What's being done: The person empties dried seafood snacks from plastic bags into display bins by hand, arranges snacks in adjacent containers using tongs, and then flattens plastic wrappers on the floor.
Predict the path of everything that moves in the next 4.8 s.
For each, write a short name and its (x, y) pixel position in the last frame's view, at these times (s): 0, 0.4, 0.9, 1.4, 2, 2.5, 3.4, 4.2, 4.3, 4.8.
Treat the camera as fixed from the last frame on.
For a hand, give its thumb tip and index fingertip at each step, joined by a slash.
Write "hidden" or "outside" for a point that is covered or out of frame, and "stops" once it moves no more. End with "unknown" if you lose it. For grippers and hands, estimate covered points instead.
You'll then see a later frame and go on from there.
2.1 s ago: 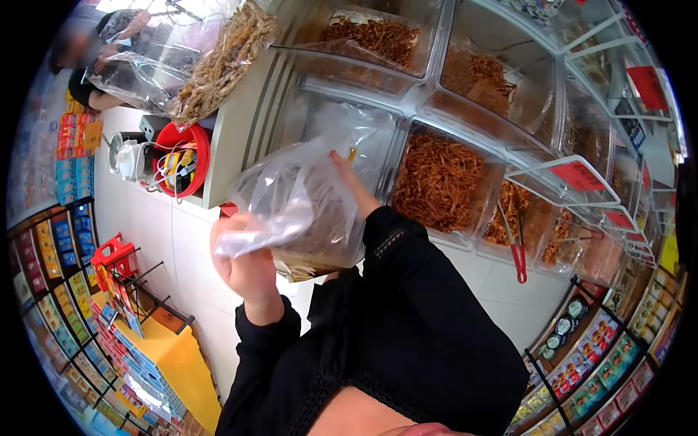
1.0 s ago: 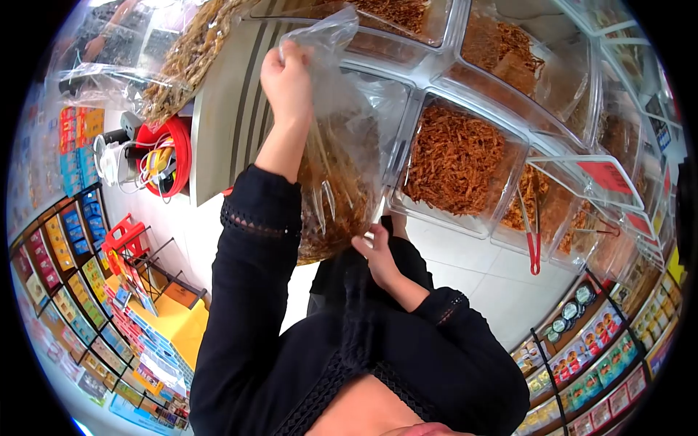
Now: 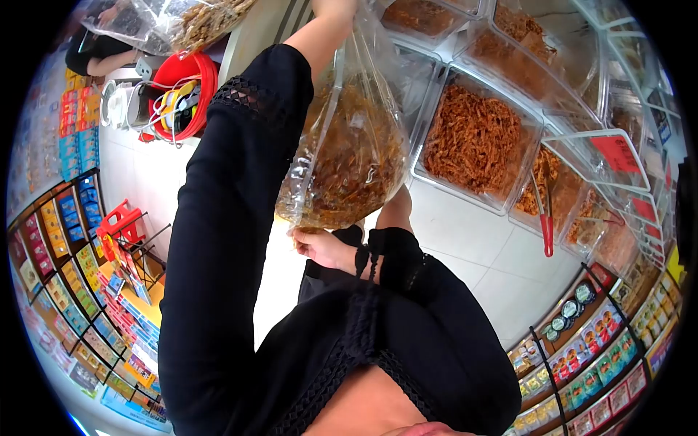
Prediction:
large oil-stained translucent plastic bag: (349, 142) (334, 101) (355, 93) (303, 101) (348, 93) (325, 86) (322, 85) (339, 101) stops
left hand: outside (345, 15)/(329, 21) (313, 47)/(309, 31) (315, 158)/(314, 142) (313, 136)/(313, 129) (322, 123)/(314, 97) (346, 170)/(320, 128) (217, 199)/(226, 150) (223, 222)/(222, 174) (269, 299)/(334, 236)
right hand: (295, 233)/(291, 233) (340, 145)/(329, 152) (413, 17)/(411, 22) (363, 68)/(373, 29) (485, 99)/(491, 103) (373, 149)/(381, 148) (363, 41)/outside (544, 190)/(518, 146) (570, 236)/(555, 198) (630, 298)/(664, 259)

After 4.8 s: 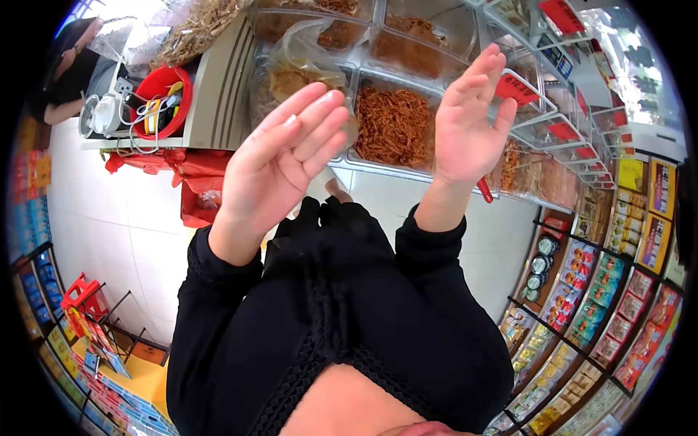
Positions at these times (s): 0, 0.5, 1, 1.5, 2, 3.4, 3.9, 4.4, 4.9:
large oil-stained translucent plastic bag: (297, 74) (297, 74) (297, 74) (297, 74) (297, 74) (291, 82) (290, 74) (282, 89) (278, 92)
left hand: (283, 119)/(314, 86) (261, 435)/(403, 409) (315, 125)/(370, 100) (365, 173)/(369, 117) (312, 160)/(278, 120) (294, 101)/(290, 92) (317, 91)/(314, 85) (264, 147)/(240, 156) (267, 152)/(253, 153)
right hand: (514, 101)/(506, 59) (527, 127)/(530, 91) (356, 171)/(335, 75) (372, 48)/(311, 33) (341, 144)/(360, 114) (318, 93)/(315, 88) (305, 107)/(308, 95) (312, 102)/(315, 92) (324, 104)/(328, 91)

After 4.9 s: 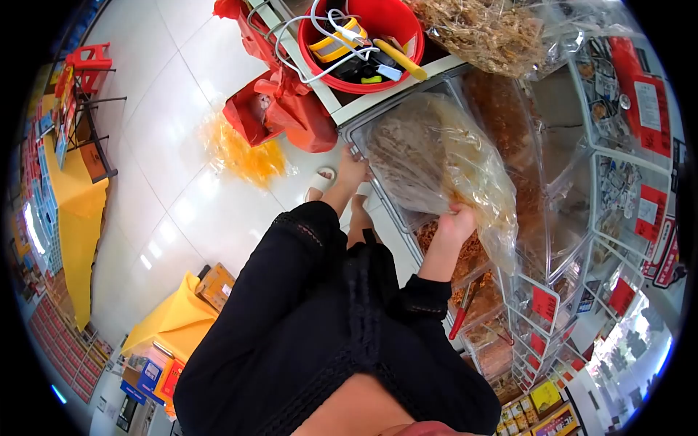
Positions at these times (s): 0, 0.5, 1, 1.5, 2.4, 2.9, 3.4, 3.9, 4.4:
large oil-stained translucent plastic bag: (445, 158) (469, 173) (477, 168) (476, 164) (481, 156) (464, 168) (462, 173) (482, 175) (499, 209)
left hand: (366, 162)/(352, 145) (456, 139)/(459, 113) (440, 140)/(452, 128) (423, 143)/(435, 131) (424, 142)/(436, 125) (426, 146)/(432, 128) (365, 171)/(358, 165) (370, 170)/(369, 166) (364, 175)/(357, 168)
right hand: (456, 203)/(467, 193) (462, 206)/(467, 199) (458, 165)/(463, 162) (446, 156)/(452, 155) (445, 157)/(448, 154) (448, 153)/(451, 150) (452, 191)/(454, 186) (481, 194)/(480, 186) (520, 233)/(531, 229)

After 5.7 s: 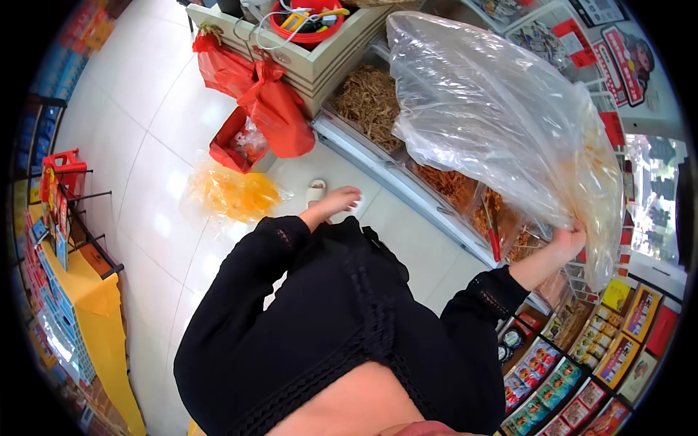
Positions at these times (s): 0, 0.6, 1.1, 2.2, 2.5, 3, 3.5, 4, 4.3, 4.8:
large oil-stained translucent plastic bag: (507, 125) (595, 226) (577, 162) (143, 228) (155, 203) (194, 183) (202, 178) stops
clear plastic bag of golden dried fish: (376, 3) (376, 3) (376, 3) (376, 3) (376, 3) (376, 3) (376, 3) (376, 3) (376, 3) outside
left hand: (360, 197)/(360, 194) (540, 337)/(558, 286) (554, 287)/(553, 256) (168, 275)/(155, 274) (165, 230)/(154, 230) (199, 202)/(186, 219) (228, 202)/(219, 198) (336, 180)/(322, 155) (309, 140)/(312, 125) (278, 48)/(289, 42)
right hand: (576, 220)/(580, 205) (548, 301)/(552, 289) (535, 240)/(536, 225) (346, 265)/(339, 267) (317, 244)/(314, 247) (315, 238)/(314, 241) (311, 212)/(308, 211) (412, 143)/(403, 133) outside outside

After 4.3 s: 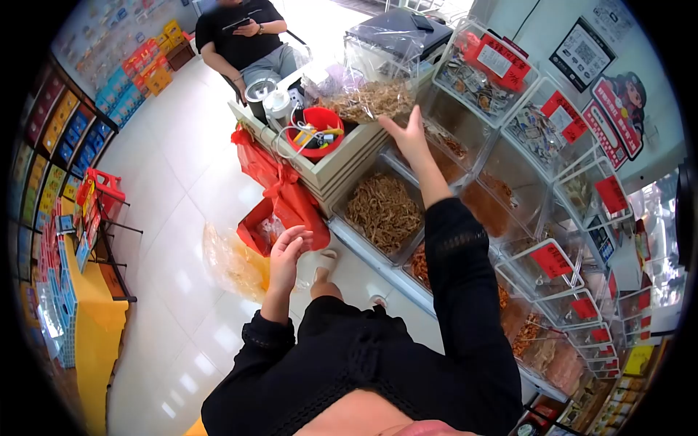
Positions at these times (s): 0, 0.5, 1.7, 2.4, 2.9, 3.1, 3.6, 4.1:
clear plastic bag of golden dried fish: (373, 89) (346, 86) (472, 157) (481, 218) (473, 207) (472, 208) (479, 240) (470, 254)
left hand: (299, 239)/(304, 227) (285, 163)/(294, 157) (387, 141)/(424, 157) (426, 174)/(439, 165) (416, 163)/(429, 157) (412, 161)/(424, 160) (433, 215)/(443, 222) (425, 235)/(436, 245)
right hand: (381, 119)/(418, 106) (370, 76)/(375, 77) (582, 204)/(581, 203) (567, 277)/(573, 273) (563, 261)/(569, 260) (563, 259)/(568, 259) (560, 278)/(554, 276) (533, 285)/(534, 278)

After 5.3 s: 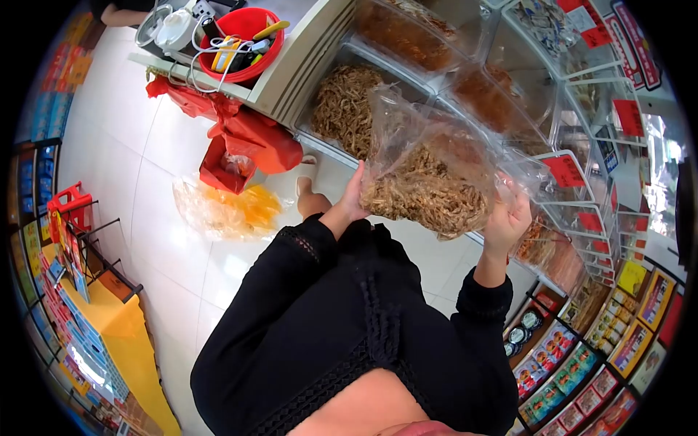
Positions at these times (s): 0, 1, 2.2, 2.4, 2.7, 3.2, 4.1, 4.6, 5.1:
clear plastic bag of golden dried fish: (434, 172) (416, 136) (415, 114) (412, 112) (407, 108) (394, 100) (379, 97) (386, 96) (387, 97)
left hand: (361, 160)/(389, 164) (379, 162)/(406, 170) (386, 156)/(404, 156) (384, 154)/(405, 152) (380, 151)/(401, 149) (370, 152)/(397, 154) (355, 148)/(370, 150) (362, 129)/(377, 132) (343, 137)/(365, 148)
right hand: (498, 188)/(500, 180) (438, 84)/(451, 81) (436, 54)/(455, 62) (431, 50)/(453, 60) (424, 43)/(444, 55) (401, 31)/(425, 41) (392, 31)/(416, 45) (407, 33)/(424, 46) (423, 34)/(432, 43)

